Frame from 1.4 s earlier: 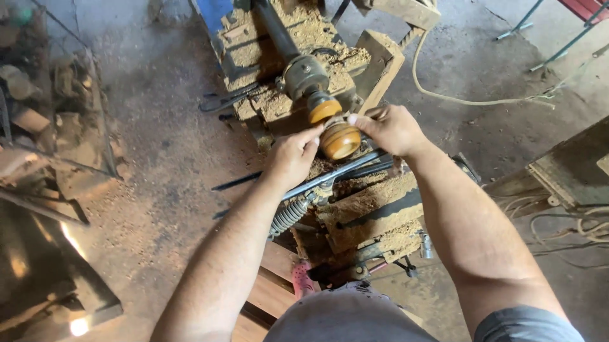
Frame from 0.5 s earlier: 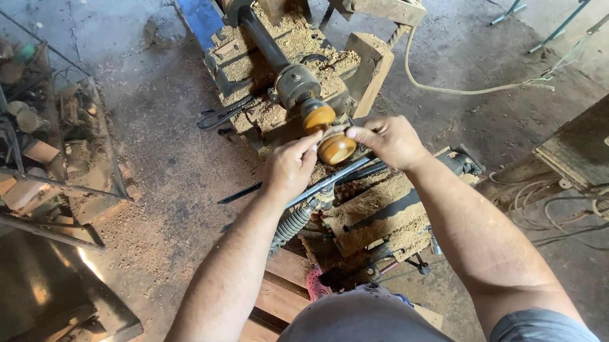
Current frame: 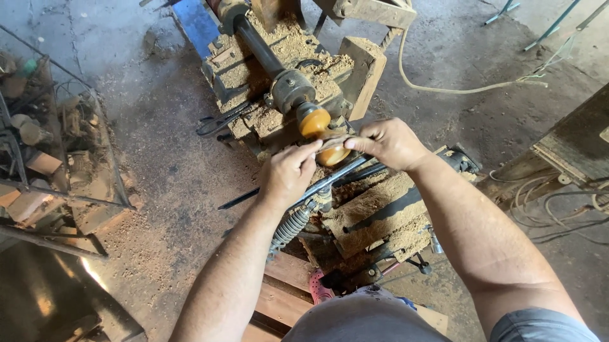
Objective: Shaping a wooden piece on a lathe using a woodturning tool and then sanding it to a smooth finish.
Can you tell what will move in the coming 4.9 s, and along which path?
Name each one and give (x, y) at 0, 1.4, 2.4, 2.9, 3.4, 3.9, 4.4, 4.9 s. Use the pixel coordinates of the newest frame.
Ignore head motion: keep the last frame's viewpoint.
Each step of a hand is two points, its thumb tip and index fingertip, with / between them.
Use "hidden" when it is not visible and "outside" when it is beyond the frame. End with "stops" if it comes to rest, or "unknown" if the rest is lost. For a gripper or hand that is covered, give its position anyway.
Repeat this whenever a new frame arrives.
brown cloth strip: (334, 142) (326, 127) (313, 130) (305, 119) (313, 127) (311, 128) (310, 131) (318, 131)
left hand: (309, 158)/(321, 143) (306, 154)/(314, 142) (297, 152)/(304, 141) (292, 145)/(295, 130) (298, 148)/(304, 133) (294, 147)/(300, 134) (296, 147)/(300, 135) (307, 153)/(312, 147)
right hand: (348, 146)/(364, 156) (335, 125)/(350, 140) (322, 120)/(341, 124) (316, 109)/(340, 116) (319, 114)/(340, 123) (322, 116)/(345, 121) (319, 119)/(342, 122) (324, 123)/(349, 133)

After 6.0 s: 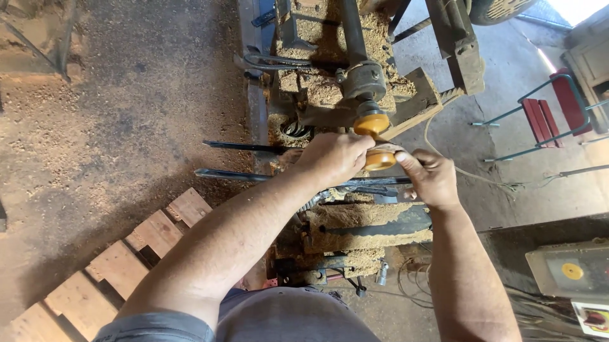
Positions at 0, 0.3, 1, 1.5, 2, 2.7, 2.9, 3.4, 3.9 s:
brown cloth strip: (384, 148) (387, 156) (378, 158) (395, 190) (334, 218) (295, 212) (300, 219) (302, 212) (301, 200)
metal coil spring lever: (310, 202) (310, 202) (310, 202) (310, 202) (310, 202) (276, 204) (270, 206) (272, 213) (262, 208)
left hand: (362, 153)/(372, 149) (364, 152)/(376, 148) (365, 152)/(376, 143) (376, 164)/(374, 157) (322, 172)/(320, 164) (257, 223)/(256, 213) (245, 236)/(245, 221) (241, 247)/(244, 234) (237, 231)/(239, 218)
right hand: (395, 153)/(402, 174) (394, 159)/(402, 179) (386, 168)/(399, 178) (401, 215)/(407, 226) (336, 268)/(336, 267) (272, 245)/(270, 257) (280, 247)/(275, 257) (290, 240)/(286, 253) (283, 223)/(278, 234)

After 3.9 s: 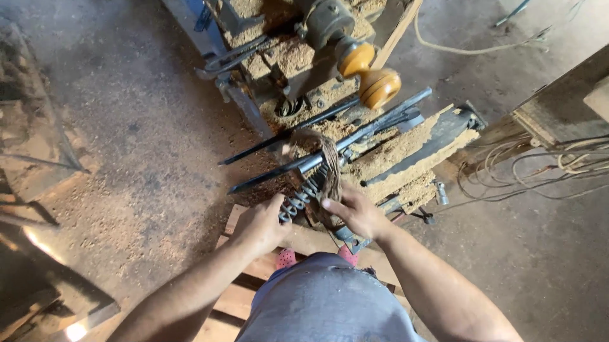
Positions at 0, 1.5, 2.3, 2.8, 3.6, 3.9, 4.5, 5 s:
brown cloth strip: (332, 171) (346, 162) (327, 162) (335, 175) (333, 177) (333, 175) (336, 168) (338, 168)
metal coil spring lever: (302, 196) (307, 190) (301, 197) (299, 202) (296, 202) (298, 205) (307, 190) (323, 182)
left hand: (291, 227)/(287, 215) (291, 221)/(283, 210) (290, 220)/(285, 205) (290, 225)/(285, 214) (295, 231)/(285, 217) (292, 229)/(284, 210) (293, 220)/(285, 204) (299, 205)/(294, 198)
right hand: (327, 200)/(328, 212) (348, 218)/(361, 237) (319, 204)/(325, 209) (315, 202)/(318, 215) (315, 207)/(326, 219) (322, 207)/(335, 218) (324, 234)/(337, 248) (318, 241)/(331, 247)

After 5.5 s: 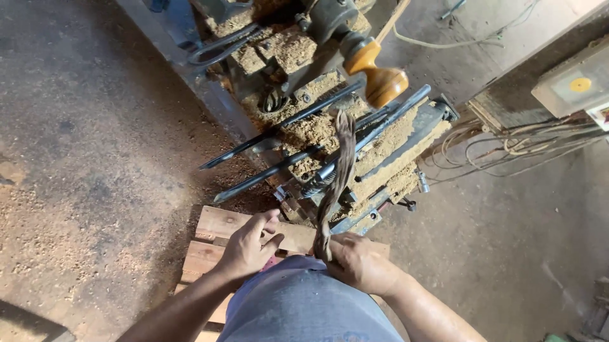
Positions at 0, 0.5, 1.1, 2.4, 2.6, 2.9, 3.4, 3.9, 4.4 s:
brown cloth strip: (341, 176) (324, 273) (350, 249) (212, 203) (218, 208) (222, 215) (242, 211) hidden hidden
metal coil spring lever: (319, 184) (319, 184) (319, 184) (319, 188) (311, 197) (305, 207) (357, 206) (340, 172) (376, 156)
left hand: (281, 239)/(275, 213) (305, 251)/(308, 233) (320, 245)/(329, 238) (195, 207)/(198, 194) (198, 209)/(201, 201) (210, 218)/(215, 209) (238, 211)/(250, 197) (311, 238)/(347, 226) (420, 219)/(424, 229)
right hand: (319, 262)/(334, 262) (341, 276)/(338, 272) (382, 246)/(372, 238) (280, 194)/(278, 203) (272, 207)/(267, 211) (266, 215)/(268, 221) (394, 247)/(328, 226) (333, 234)/(307, 215) (297, 145)/(298, 147)

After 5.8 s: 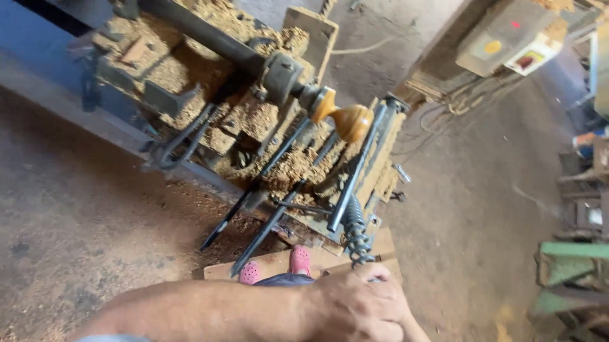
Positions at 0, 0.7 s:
metal coil spring lever: (356, 231) (340, 245)
left hand: (389, 324)/(388, 324) (339, 309)/(331, 319)
right hand: (358, 321)/(353, 303) (355, 251)/(344, 247)

